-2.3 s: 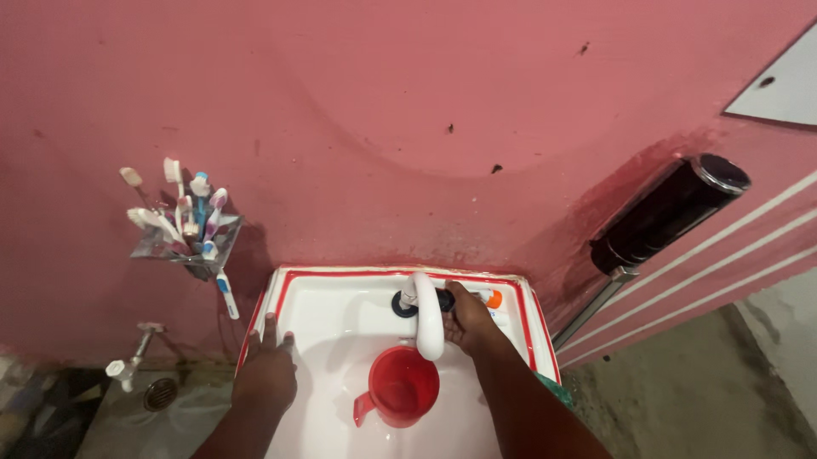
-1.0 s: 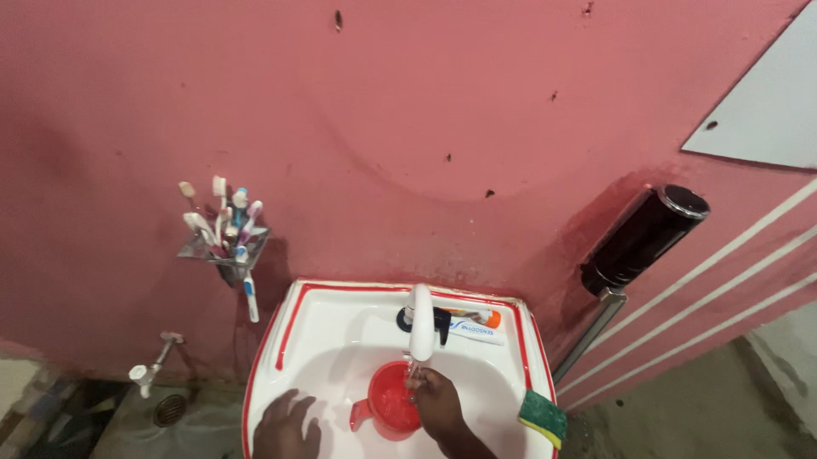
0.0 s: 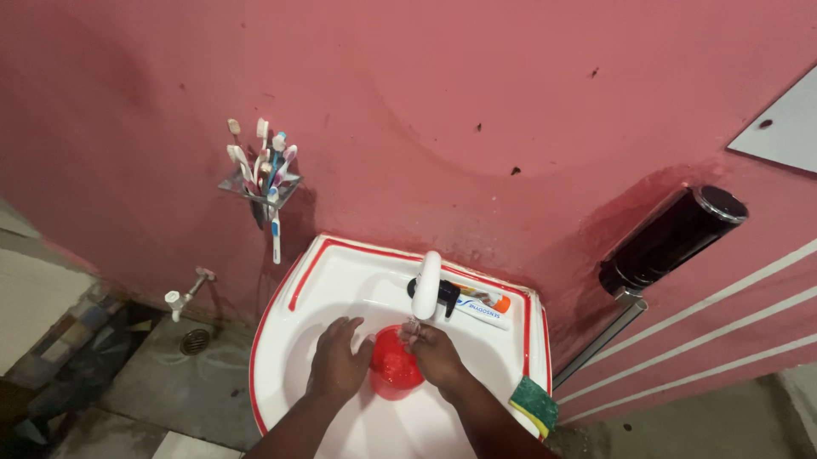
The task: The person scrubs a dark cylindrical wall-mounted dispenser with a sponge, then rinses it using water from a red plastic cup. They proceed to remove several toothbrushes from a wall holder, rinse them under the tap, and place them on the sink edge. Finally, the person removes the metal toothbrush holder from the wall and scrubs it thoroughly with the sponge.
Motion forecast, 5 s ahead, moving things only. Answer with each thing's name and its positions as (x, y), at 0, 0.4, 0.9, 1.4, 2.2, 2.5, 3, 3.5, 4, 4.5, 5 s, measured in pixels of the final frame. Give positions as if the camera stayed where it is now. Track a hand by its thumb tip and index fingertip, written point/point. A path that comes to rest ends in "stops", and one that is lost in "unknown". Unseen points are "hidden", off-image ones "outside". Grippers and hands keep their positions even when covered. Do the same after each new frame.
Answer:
bunch of toothbrushes: (262, 163) (262, 163) (262, 163) (262, 163) (261, 160) (256, 149) (247, 134) (234, 95) (205, 100) (198, 117) (187, 115)
left hand: (368, 341)/(358, 320) (371, 339)/(359, 323) (304, 277)/(301, 267) (247, 188)/(235, 164) (276, 195)/(271, 166) (276, 175)/(271, 157) (271, 144)/(270, 141) (260, 96)/(257, 109) (218, 88)/(223, 103) (218, 111)/(214, 108) (207, 109)/(204, 97)
right hand: (412, 340)/(402, 332) (404, 349)/(395, 345) (320, 273)/(322, 263) (280, 203)/(293, 196) (275, 159)/(282, 151) (264, 143)/(269, 136) (292, 139)/(297, 127) (306, 182)/(301, 168) (256, 176)/(271, 176) (253, 179)/(253, 168) (263, 117)/(267, 114)

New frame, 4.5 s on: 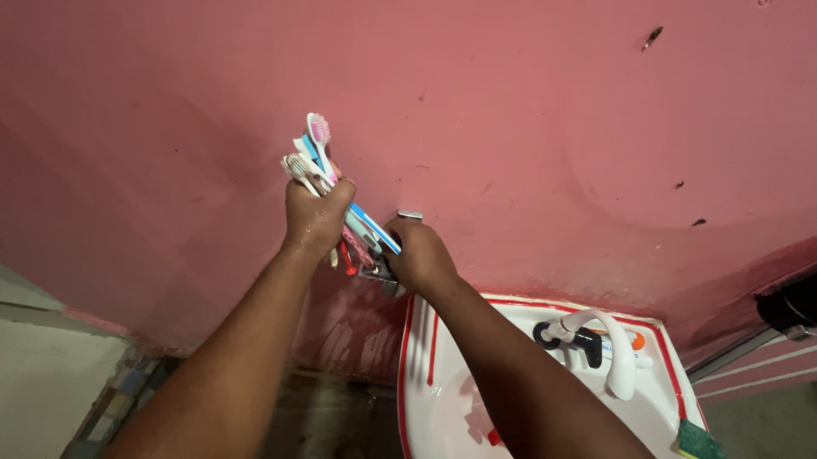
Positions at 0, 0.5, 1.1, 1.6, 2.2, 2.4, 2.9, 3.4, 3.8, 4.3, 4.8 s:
bunch of toothbrushes: (337, 198) (329, 200) (446, 348) (529, 438) (570, 455) outside outside outside (524, 414) (529, 413) (536, 443)
left hand: (348, 184)/(341, 179) (341, 184)/(334, 170) (453, 306)/(462, 299) (543, 418)/(549, 414) (590, 438)/(581, 414) (589, 438)/(588, 424) (578, 439)/(565, 416) (576, 446)/(554, 416) (557, 407)/(554, 390) (575, 428)/(556, 414) (563, 416)/(557, 399)
right hand: (388, 254)/(384, 240) (414, 189)/(413, 182) (470, 272)/(460, 259) (556, 381)/(534, 375) (580, 382)/(561, 378) (562, 398)/(551, 380) (558, 382)/(547, 385) (559, 399)/(549, 389) (576, 381)/(567, 375) (580, 386)/(561, 385) (564, 391)/(557, 373)

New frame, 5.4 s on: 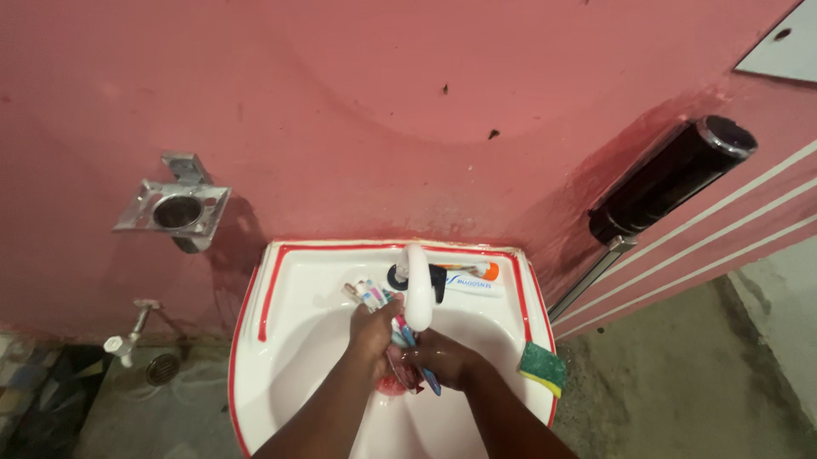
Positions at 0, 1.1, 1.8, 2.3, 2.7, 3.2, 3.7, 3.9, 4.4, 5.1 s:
bunch of toothbrushes: (393, 331) (385, 311) (395, 328) (391, 322) (362, 304) (244, 291) (260, 289) (287, 283) (320, 266) (323, 268)
left hand: (396, 299)/(393, 305) (400, 300)/(387, 301) (406, 303)/(403, 303) (396, 296)/(393, 303) (371, 290)/(377, 294) (243, 273)/(243, 277) (256, 270)/(260, 273) (275, 265)/(284, 267) (309, 239)/(321, 249) (329, 286)/(325, 291)
right hand: (392, 352)/(389, 347) (386, 349)/(392, 334) (390, 367)/(389, 336) (385, 361)/(393, 327) (376, 340)/(377, 310) (314, 315)/(311, 293) (330, 310)/(349, 272) (353, 320)/(371, 283) (378, 336)/(396, 308) (379, 340)/(392, 314)

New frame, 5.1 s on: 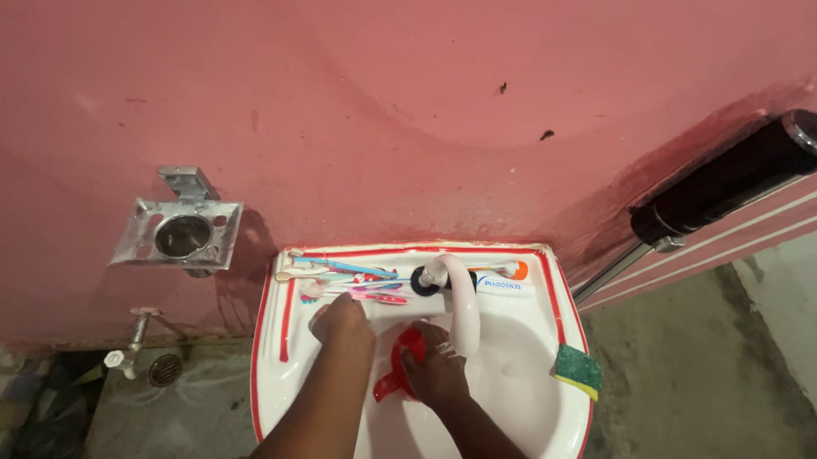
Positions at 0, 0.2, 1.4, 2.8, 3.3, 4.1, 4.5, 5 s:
metal toothbrush cup: (185, 241) (185, 241) (185, 241) (185, 241) (191, 237) (141, 227) (315, 357) (438, 348)
left hand: (348, 295)/(343, 300) (343, 294)/(352, 307) (429, 325)/(451, 333) (209, 275)/(190, 248) (189, 255)/(203, 235) (133, 270)/(200, 256) (308, 359)/(305, 317) (448, 369)/(424, 321)
right hand: (407, 353)/(419, 323) (408, 354)/(420, 328) (451, 324)/(438, 326) (229, 289)/(225, 273) (222, 277)/(229, 253) (147, 247)/(191, 179) (307, 365)/(338, 308) (474, 335)/(460, 324)

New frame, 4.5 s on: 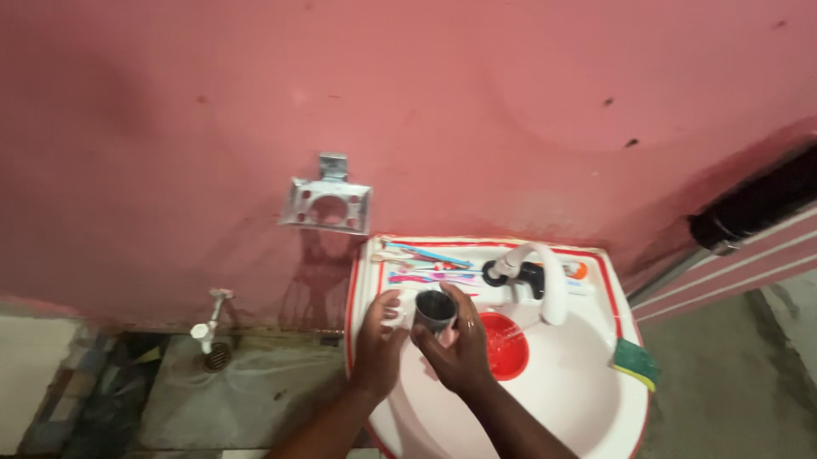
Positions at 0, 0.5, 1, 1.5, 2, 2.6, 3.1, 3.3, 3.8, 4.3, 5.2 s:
metal toothbrush cup: (435, 315) (514, 332) (522, 337) (510, 332) (522, 338) (516, 330) (516, 329) (512, 329) (515, 331) (524, 333) (522, 342)
red plastic mug: (499, 346) (499, 346) (496, 361) (455, 352) stops
left hand: (403, 330)/(398, 296) (520, 354)/(495, 311) (531, 330)/(507, 313) (524, 332)/(493, 309) (538, 352)/(517, 321) (532, 343)/(510, 318) (529, 348)/(509, 317) (526, 348)/(507, 317) (527, 351)/(510, 318) (532, 349)/(516, 315) (537, 338)/(520, 331)
right hand: (416, 328)/(444, 282) (541, 328)/(525, 319) (517, 363)/(511, 342) (479, 365)/(471, 356) (523, 352)/(508, 349) (538, 320)/(551, 300) (543, 303)/(547, 273) (550, 301)/(547, 272) (544, 294)/(541, 272) (545, 295)/(548, 268) (543, 357)/(549, 327)

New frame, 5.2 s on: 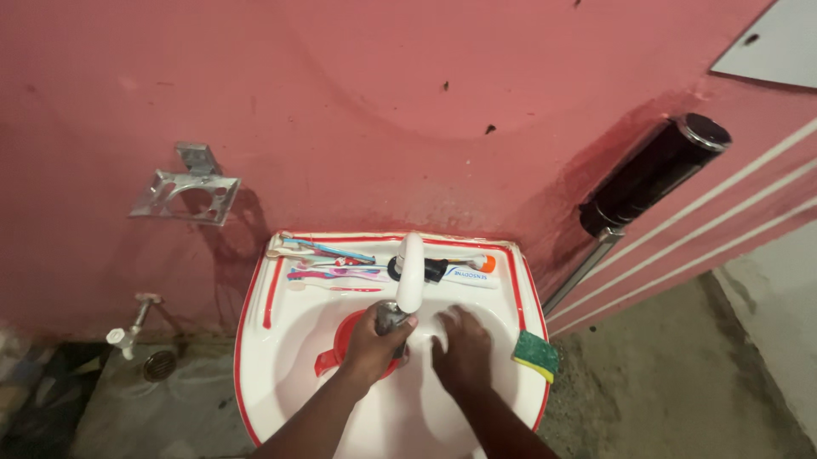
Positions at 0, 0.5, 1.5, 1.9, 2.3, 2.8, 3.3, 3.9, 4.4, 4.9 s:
metal toothbrush cup: (392, 325) (385, 356) (403, 334) (427, 328) (453, 346) (448, 339) (433, 326) (425, 336) (449, 333) (440, 331)
green and yellow sponge: (536, 356) (549, 360) (419, 337) (451, 331) (466, 328) (468, 318) (461, 335) (463, 322) (476, 314) (467, 339)
left hand: (413, 322)/(404, 317) (385, 331)/(400, 352) (397, 326)/(403, 324) (430, 319)/(414, 313) (446, 335)/(430, 324) (431, 331)/(439, 330) (418, 321)/(444, 331) (426, 332)/(437, 330) (427, 317)/(443, 320) (419, 316)/(449, 317)
right hand: (434, 342)/(441, 312) (522, 363)/(517, 340) (421, 357)/(426, 328) (455, 350)/(453, 323) (473, 329)/(449, 328) (473, 319)/(450, 314) (466, 357)/(462, 321) (463, 337)/(459, 328) (472, 313)/(464, 312) (462, 349)/(459, 341)

